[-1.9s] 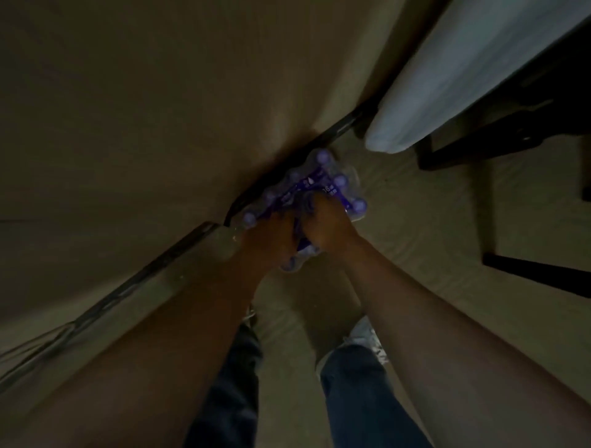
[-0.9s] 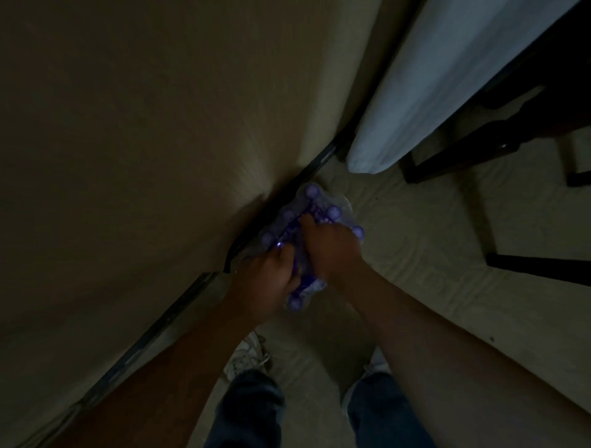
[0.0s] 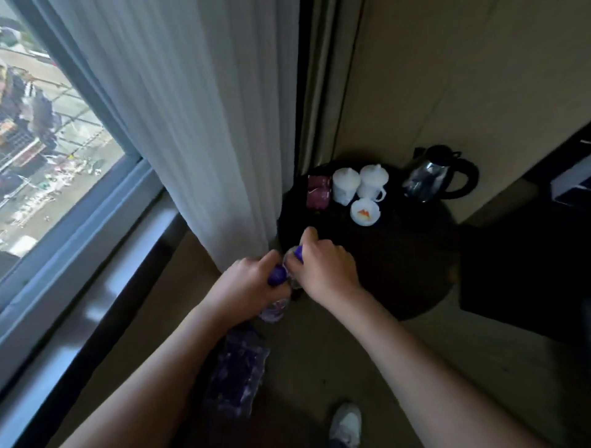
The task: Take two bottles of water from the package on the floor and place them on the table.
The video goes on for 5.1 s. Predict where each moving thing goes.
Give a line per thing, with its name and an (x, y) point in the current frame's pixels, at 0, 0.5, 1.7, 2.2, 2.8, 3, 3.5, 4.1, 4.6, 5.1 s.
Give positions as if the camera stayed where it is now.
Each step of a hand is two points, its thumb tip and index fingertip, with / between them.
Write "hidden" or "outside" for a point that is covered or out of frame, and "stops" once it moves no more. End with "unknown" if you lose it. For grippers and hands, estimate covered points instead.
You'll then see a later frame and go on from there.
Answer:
water bottle with purple cap and label: (275, 294) (363, 244) (359, 242) (361, 244) (366, 244) (365, 245) (368, 242) (384, 101) (371, 101) (378, 132)
water bottle with purple cap and label: (294, 265) (392, 247) (388, 250) (387, 250) (388, 250) (389, 249) (392, 251) (420, 109) (400, 104) (398, 140)
left hand: (285, 287)/(273, 275) (368, 236)/(362, 228) (380, 227)/(352, 215) (383, 239)/(362, 221) (394, 230)/(380, 235) (383, 242)/(382, 227) (385, 235)/(384, 225) (411, 74)/(399, 71) (388, 91)/(383, 80) (394, 121)/(389, 114)
right hand: (286, 250)/(305, 241) (398, 227)/(408, 222) (375, 245)/(389, 233) (377, 246)/(385, 234) (382, 236)/(389, 229) (383, 238)/(389, 235) (388, 239)/(394, 241) (426, 75)/(430, 92) (399, 77)/(407, 74) (395, 119)/(406, 123)

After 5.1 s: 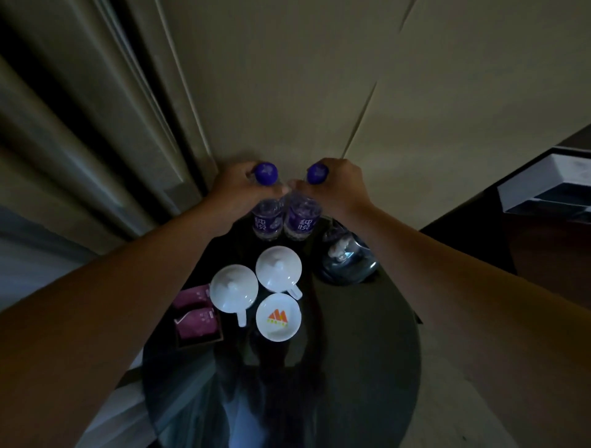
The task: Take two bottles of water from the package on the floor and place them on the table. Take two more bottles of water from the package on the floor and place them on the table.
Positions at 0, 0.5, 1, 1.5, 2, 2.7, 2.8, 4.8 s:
left hand: (288, 189)/(279, 173) (289, 202)/(283, 181) (278, 215)/(276, 193) (277, 215)/(276, 188) (239, 252)/(231, 235) outside outside outside
right hand: (290, 183)/(311, 184) (290, 193)/(308, 183) (296, 197)/(313, 190) (297, 195)/(312, 188) (291, 207)/(297, 207) outside outside outside

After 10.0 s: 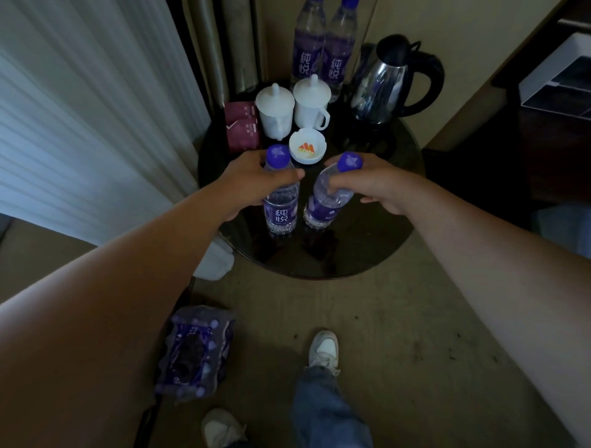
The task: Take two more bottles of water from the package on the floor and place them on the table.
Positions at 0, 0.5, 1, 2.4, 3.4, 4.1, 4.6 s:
water bottle with purple cap and label: (281, 191) (280, 198) (282, 200) outside (241, 19) (242, 25) (247, 32)
water bottle with purple cap and label: (330, 193) (331, 188) (328, 197) outside (271, 32) (272, 38) (276, 35)
left hand: (306, 170)/(295, 164) (306, 182)/(297, 171) (307, 183)/(297, 169) outside (255, 14)/outside (250, 33)/(252, 6) (258, 34)/outside
right hand: (323, 189)/(321, 167) (323, 180)/(325, 165) (319, 187)/(327, 175) outside (262, 24)/(267, 2) (272, 37)/(267, 16) outside

